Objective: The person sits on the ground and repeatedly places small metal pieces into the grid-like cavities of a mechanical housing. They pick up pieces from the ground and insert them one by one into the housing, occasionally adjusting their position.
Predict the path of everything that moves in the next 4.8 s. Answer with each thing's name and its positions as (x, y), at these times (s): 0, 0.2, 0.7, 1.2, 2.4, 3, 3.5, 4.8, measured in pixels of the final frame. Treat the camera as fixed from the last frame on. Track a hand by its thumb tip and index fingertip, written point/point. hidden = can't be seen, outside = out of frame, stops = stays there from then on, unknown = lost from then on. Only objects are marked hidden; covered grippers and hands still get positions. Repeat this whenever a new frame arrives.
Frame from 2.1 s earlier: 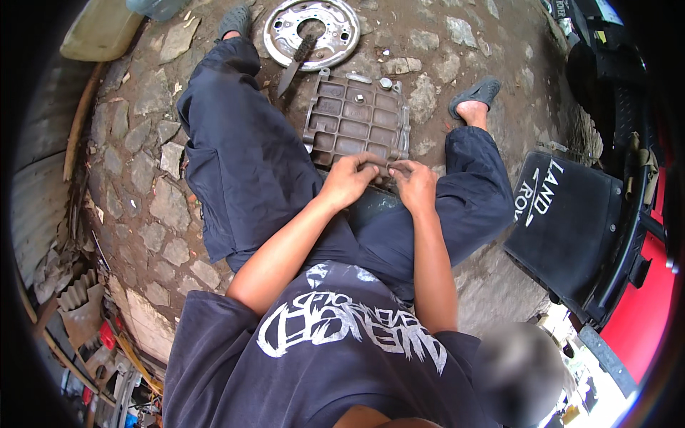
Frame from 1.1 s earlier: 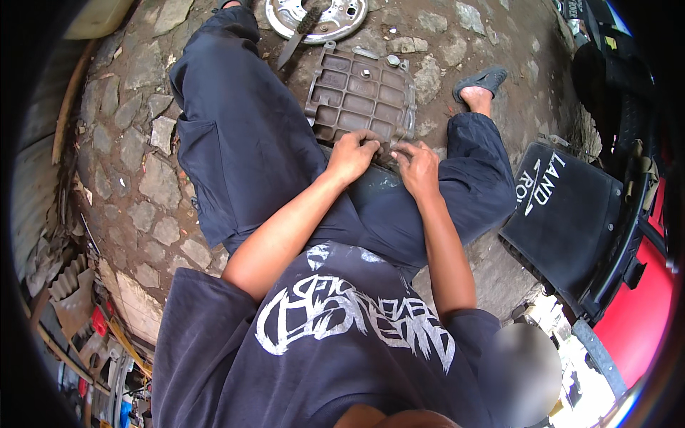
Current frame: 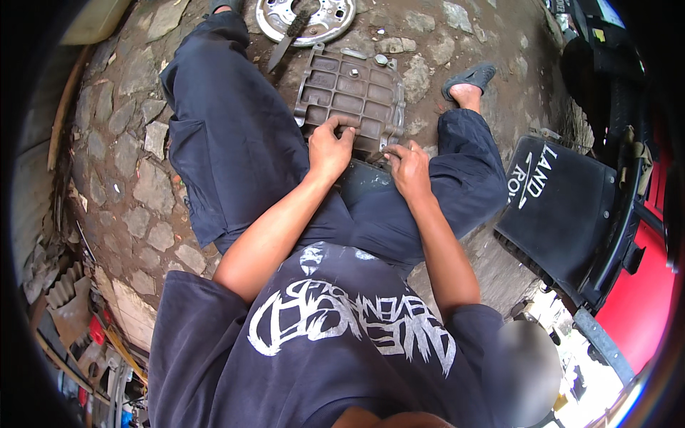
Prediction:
small piece of brown sandpaper: (387, 154) (388, 154) (388, 153) (387, 153) (385, 145) (389, 150) (399, 147) (397, 143)
left hand: (351, 128)/(355, 124) (354, 130)/(357, 126) (355, 131)/(358, 126) (356, 132)/(358, 127) (354, 139)/(356, 131) (357, 142)/(354, 133) (358, 142)/(352, 135) (365, 146)/(359, 140)

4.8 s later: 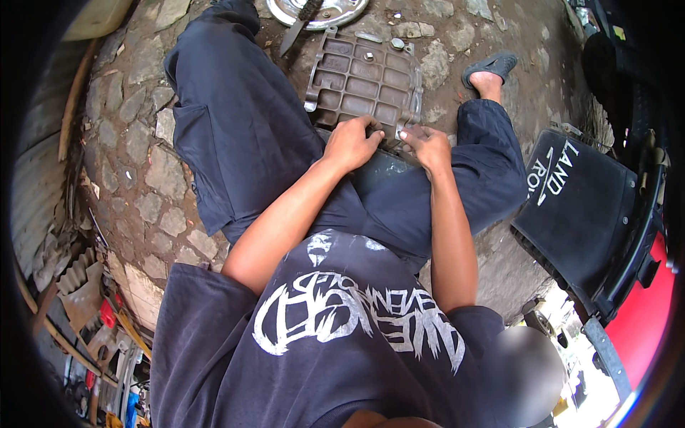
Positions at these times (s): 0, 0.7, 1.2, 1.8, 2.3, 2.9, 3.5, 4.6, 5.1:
left hand: (380, 134)/(374, 128) (382, 132)/(375, 125) (380, 132)/(374, 125) (387, 136)/(380, 129) (382, 134)/(377, 128) (380, 131)/(372, 119) (370, 115)/(360, 110) (371, 127)/(367, 125) (370, 132)/(373, 134)

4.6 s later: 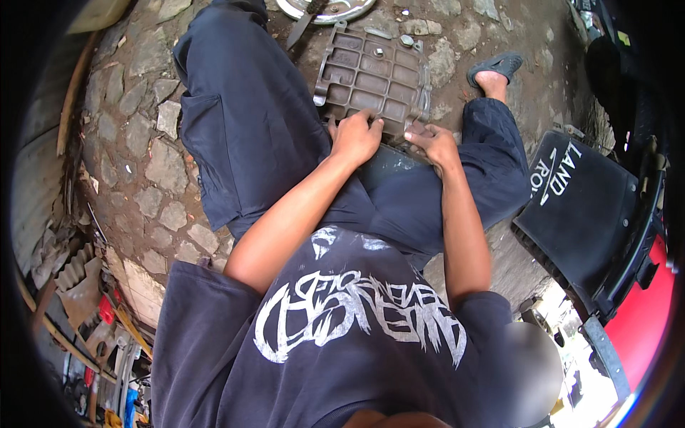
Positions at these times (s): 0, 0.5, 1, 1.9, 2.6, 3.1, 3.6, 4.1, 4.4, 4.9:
small piece of brown sandpaper: (417, 131) (419, 124) (417, 122) (425, 123) (425, 126) (418, 121) (418, 120) (456, 102) (431, 108) (417, 101)
left hand: (380, 120)/(375, 118) (379, 125)/(381, 128) (369, 130)/(379, 126) (380, 124)/(384, 120) (386, 126)/(384, 118) (387, 133)/(384, 125) (386, 136)/(383, 127) (386, 124)/(383, 115) (393, 113)/(392, 103) (402, 104)/(404, 91)
right hand: (406, 137)/(415, 135) (407, 131)/(415, 133) (404, 125)/(420, 130) (410, 121)/(432, 131) (410, 120)/(428, 128) (405, 121)/(423, 128) (405, 123)/(424, 128) (447, 98)/(454, 94) (430, 102)/(427, 97) (420, 94)/(412, 93)

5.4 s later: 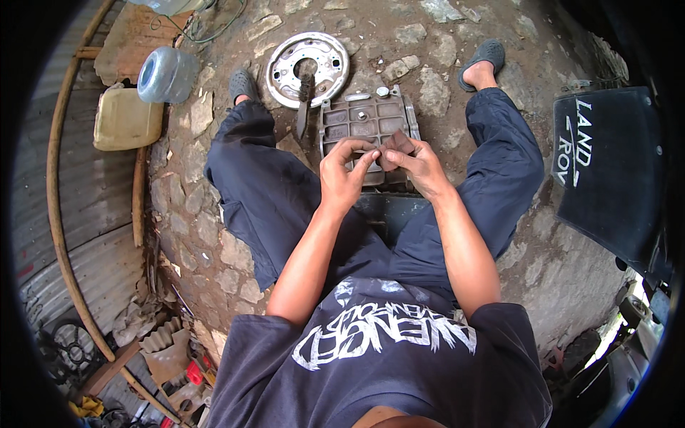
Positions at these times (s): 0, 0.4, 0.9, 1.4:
small piece of brown sandpaper: (393, 151) (392, 149) (382, 145) (374, 126)
left hand: (374, 153)/(369, 146) (374, 150)/(372, 141) (372, 148)/(371, 143) (342, 152)/(339, 138)
right hand: (387, 153)/(384, 153) (393, 145)/(389, 136) (379, 151)/(380, 136) (371, 126)/(372, 120)

